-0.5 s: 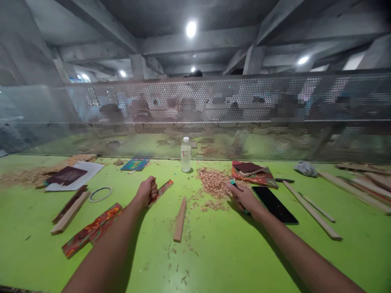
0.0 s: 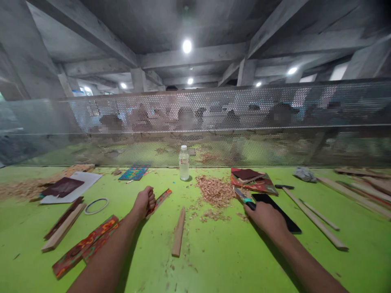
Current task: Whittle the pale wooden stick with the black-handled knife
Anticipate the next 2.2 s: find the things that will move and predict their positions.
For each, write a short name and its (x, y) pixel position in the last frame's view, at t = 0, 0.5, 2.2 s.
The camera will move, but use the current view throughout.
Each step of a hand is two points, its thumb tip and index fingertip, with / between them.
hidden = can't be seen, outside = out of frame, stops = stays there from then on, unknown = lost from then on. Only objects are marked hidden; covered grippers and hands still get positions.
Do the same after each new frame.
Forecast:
pale tapered wooden stick: (179, 232) (179, 232) (192, 221)
black-handled knife with teal collar: (246, 200) (241, 195) (220, 210)
right hand: (246, 207)/(251, 204) (240, 206)/(245, 201) (218, 218)/(222, 215)

